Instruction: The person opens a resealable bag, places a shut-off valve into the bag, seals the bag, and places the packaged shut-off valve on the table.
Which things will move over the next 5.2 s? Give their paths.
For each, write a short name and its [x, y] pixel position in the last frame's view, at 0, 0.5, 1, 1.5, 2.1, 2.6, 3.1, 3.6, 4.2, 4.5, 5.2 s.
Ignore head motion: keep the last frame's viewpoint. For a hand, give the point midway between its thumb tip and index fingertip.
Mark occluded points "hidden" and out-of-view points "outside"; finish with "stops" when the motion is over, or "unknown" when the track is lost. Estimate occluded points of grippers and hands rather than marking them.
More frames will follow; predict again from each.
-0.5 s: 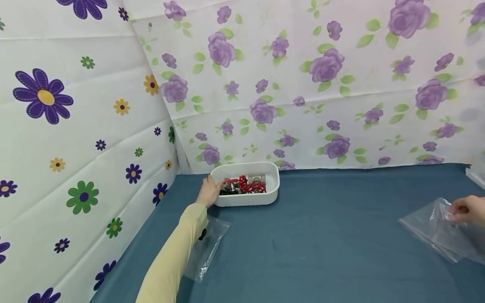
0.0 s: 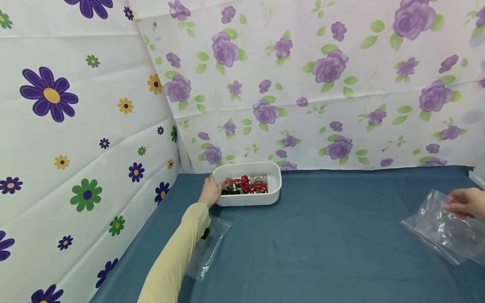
white plastic tray: [246, 184] [246, 184] [247, 184] [260, 184] [273, 184] [286, 184] [296, 184] [307, 184] [312, 183] stops
clear resealable bag: hidden hidden [429, 218] [426, 217] [408, 212] [383, 206] [367, 205] [354, 206] [341, 205] [331, 205] [328, 207]
shut-off valve with red handwheel: [258, 185] [258, 185] [258, 185] [272, 185] [284, 186] [298, 186] [308, 185] [319, 186] [324, 186] stops
left hand: [216, 176] [217, 176] [219, 176] [232, 174] [244, 174] [256, 173] [266, 173] [276, 174] [283, 174] [284, 175] [294, 173]

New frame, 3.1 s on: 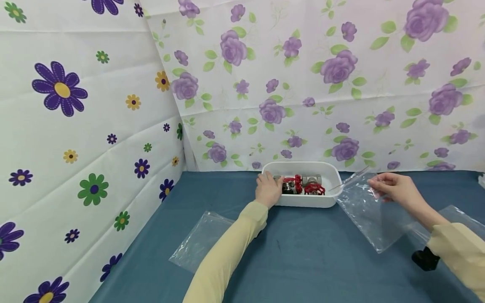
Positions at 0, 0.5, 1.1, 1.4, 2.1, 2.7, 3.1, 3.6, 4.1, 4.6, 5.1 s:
white plastic tray: [302, 184] [312, 184] [317, 184] stops
clear resealable bag: [374, 208] [361, 208] [347, 207] [338, 207] [334, 209] [335, 211] [329, 208] [329, 207] [331, 208] [331, 208] [333, 202]
shut-off valve with red handwheel: [314, 186] [325, 187] [330, 188] stops
left hand: [271, 173] [281, 174] [288, 175] [289, 175] [300, 174] [308, 188] [309, 189] [312, 188] [317, 187] [318, 189] [312, 189]
right hand: [364, 181] [356, 182] [343, 183] [335, 183] [330, 184] [329, 186] [332, 178] [329, 174] [321, 183] [324, 183] [329, 182]

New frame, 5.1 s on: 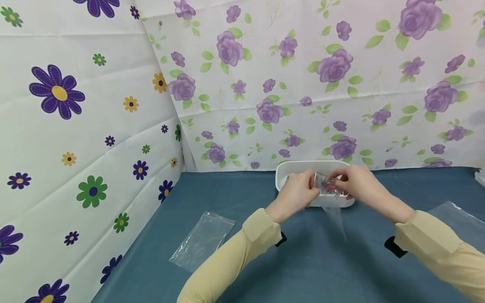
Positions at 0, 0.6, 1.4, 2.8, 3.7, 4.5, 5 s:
clear resealable bag: [330, 200] [334, 193] [332, 196] [330, 198] [316, 199] stops
left hand: [310, 188] [315, 192] [311, 178] [321, 185] [306, 180] unknown
right hand: [326, 180] [330, 168] [326, 171] [313, 173] [328, 155] [326, 179] [324, 188]

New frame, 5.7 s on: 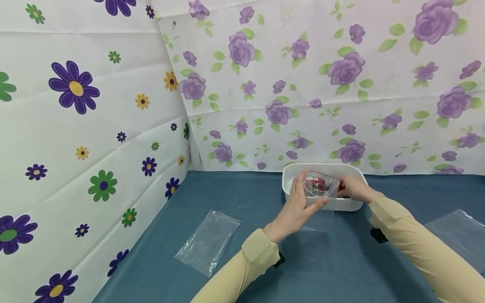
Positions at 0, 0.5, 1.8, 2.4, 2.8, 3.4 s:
clear resealable bag: hidden hidden [317, 204] [320, 210] [324, 214] [326, 214]
shut-off valve with red handwheel: [338, 187] [336, 183] [339, 152] [333, 158] [333, 172] [332, 186]
right hand: [331, 192] [331, 178] [339, 138] [334, 141] [329, 155] [326, 170]

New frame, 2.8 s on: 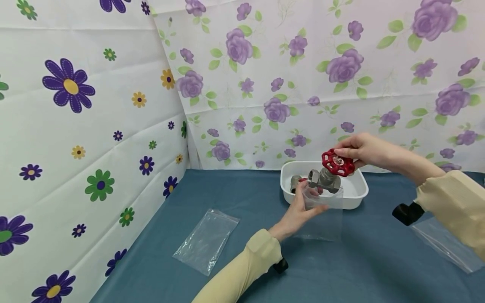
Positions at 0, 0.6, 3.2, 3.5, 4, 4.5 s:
clear resealable bag: [322, 212] [324, 212] [324, 222] [324, 222] [323, 217] [320, 212]
shut-off valve with red handwheel: [331, 171] [330, 184] [325, 218] stops
left hand: [312, 190] [319, 193] [323, 208] [323, 208] [320, 203] [315, 195]
right hand: [328, 153] [324, 168] [338, 202] [339, 209] [335, 201] [332, 189]

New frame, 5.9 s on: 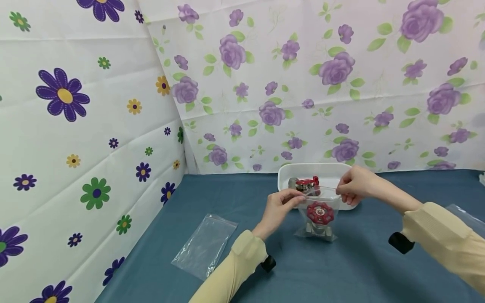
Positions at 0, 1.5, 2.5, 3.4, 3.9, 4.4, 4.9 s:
right hand: [332, 192] [301, 195] [300, 194] [306, 196] [309, 195] [313, 196] [313, 195]

